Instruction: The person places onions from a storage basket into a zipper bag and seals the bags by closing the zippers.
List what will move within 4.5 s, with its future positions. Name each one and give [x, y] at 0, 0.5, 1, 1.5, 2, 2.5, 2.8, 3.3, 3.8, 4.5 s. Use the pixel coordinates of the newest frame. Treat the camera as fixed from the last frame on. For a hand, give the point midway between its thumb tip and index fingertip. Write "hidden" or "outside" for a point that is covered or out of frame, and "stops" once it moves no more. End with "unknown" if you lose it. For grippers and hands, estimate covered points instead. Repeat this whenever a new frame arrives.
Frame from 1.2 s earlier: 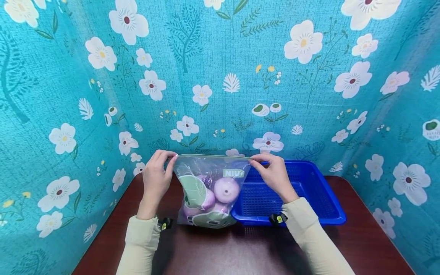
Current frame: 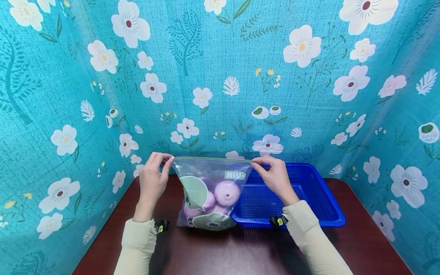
clear zipper bag of onions: [209, 193] [210, 193] [211, 193] [209, 193] [208, 196] [206, 192] [198, 187] [189, 188] [185, 190] [181, 191]
left hand: [176, 159] [178, 159] [181, 161] [181, 160] [192, 180] [188, 180] [179, 182] [172, 187] [167, 192] [161, 204]
right hand: [255, 163] [256, 163] [256, 164] [254, 164] [247, 166] [244, 173] [221, 198] [209, 214] [206, 216] [208, 213]

